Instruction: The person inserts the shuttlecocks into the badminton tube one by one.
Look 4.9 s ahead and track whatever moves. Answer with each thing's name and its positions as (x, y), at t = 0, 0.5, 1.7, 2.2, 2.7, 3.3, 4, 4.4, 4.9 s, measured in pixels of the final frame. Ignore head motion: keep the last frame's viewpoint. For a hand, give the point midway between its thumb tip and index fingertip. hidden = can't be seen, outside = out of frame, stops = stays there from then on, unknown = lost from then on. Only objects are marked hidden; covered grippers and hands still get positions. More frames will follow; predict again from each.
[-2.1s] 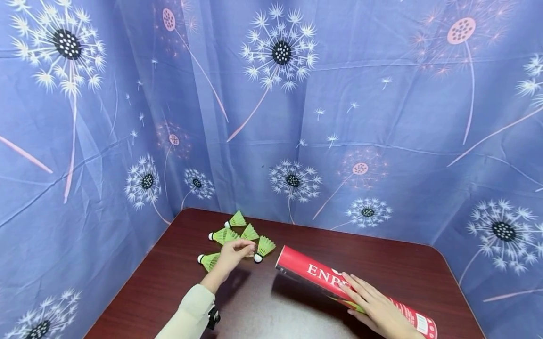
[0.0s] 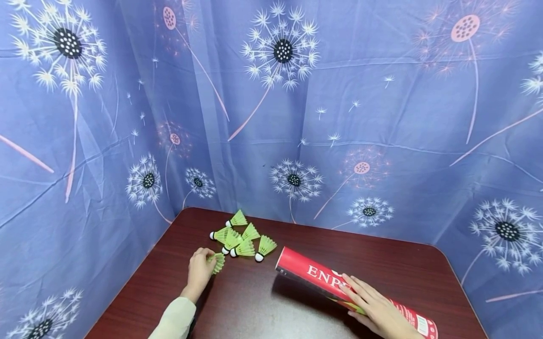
green shuttlecock: (217, 263) (216, 260) (243, 249) (256, 249) (264, 250) (270, 256) (270, 257) (271, 257) hidden
left hand: (216, 257) (214, 252) (241, 240) (252, 243) (259, 244) (267, 254) (269, 257) (273, 260) (276, 260)

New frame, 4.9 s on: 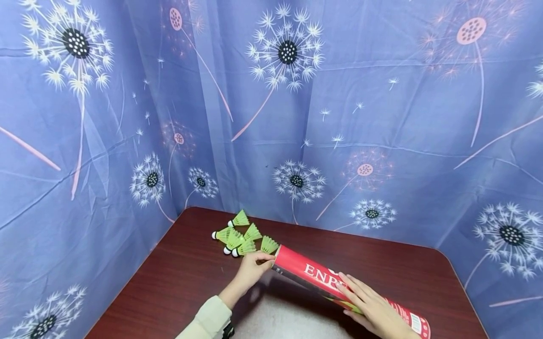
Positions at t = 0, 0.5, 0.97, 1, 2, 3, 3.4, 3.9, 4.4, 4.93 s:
green shuttlecock: (245, 248) (245, 248) (245, 248) (245, 248) (250, 249) (251, 243) (255, 240) (259, 239) (265, 241) (269, 241)
left hand: (278, 260) (270, 256) (250, 244) (249, 244) (254, 248) (248, 246) (250, 243) (252, 241) (255, 244) (260, 244)

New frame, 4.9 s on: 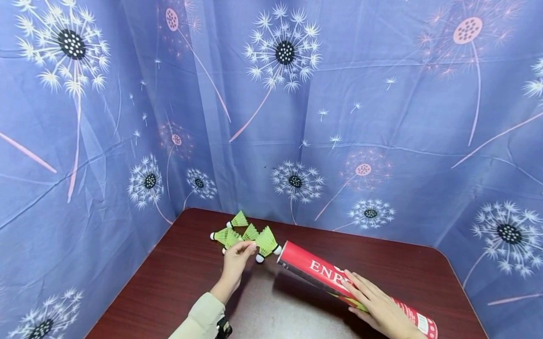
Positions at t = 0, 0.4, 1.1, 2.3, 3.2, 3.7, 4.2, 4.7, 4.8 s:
green shuttlecock: (267, 242) (273, 244) (277, 248) (279, 251) hidden hidden hidden hidden hidden
left hand: (258, 245) (265, 249) (272, 256) (276, 259) (276, 259) (265, 253) (241, 236) (231, 234) (231, 234)

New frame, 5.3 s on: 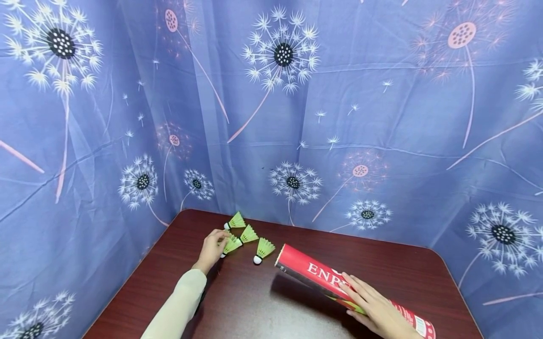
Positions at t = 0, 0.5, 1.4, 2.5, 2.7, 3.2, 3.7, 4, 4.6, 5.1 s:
green shuttlecock: (232, 244) (233, 245) (243, 238) (262, 242) (265, 243) (270, 246) (271, 247) (271, 249) (273, 251) (273, 253)
left hand: (232, 238) (233, 241) (239, 238) (253, 244) (257, 244) (260, 250) (264, 256) (264, 258) (269, 258) (272, 261)

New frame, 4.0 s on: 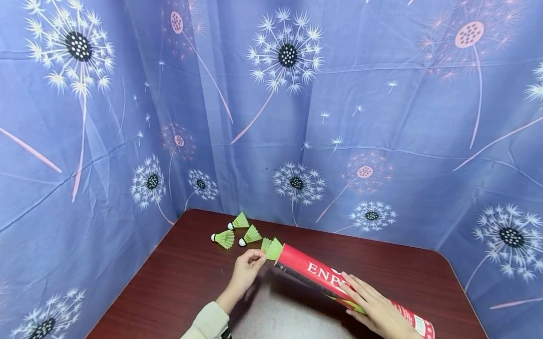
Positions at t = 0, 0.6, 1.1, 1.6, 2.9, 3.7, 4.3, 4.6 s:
left hand: (268, 259) (272, 259) (275, 261) (277, 262) (226, 234) (220, 239) (220, 237) (226, 236)

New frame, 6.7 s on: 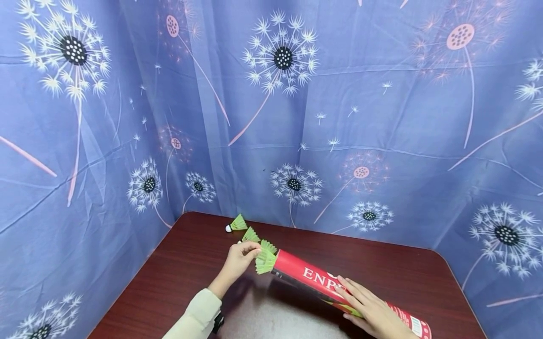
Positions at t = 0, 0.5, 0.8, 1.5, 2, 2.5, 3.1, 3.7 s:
left hand: (264, 251) (268, 257) (269, 258) (273, 259) (278, 259) (275, 254) (260, 242) (269, 242)

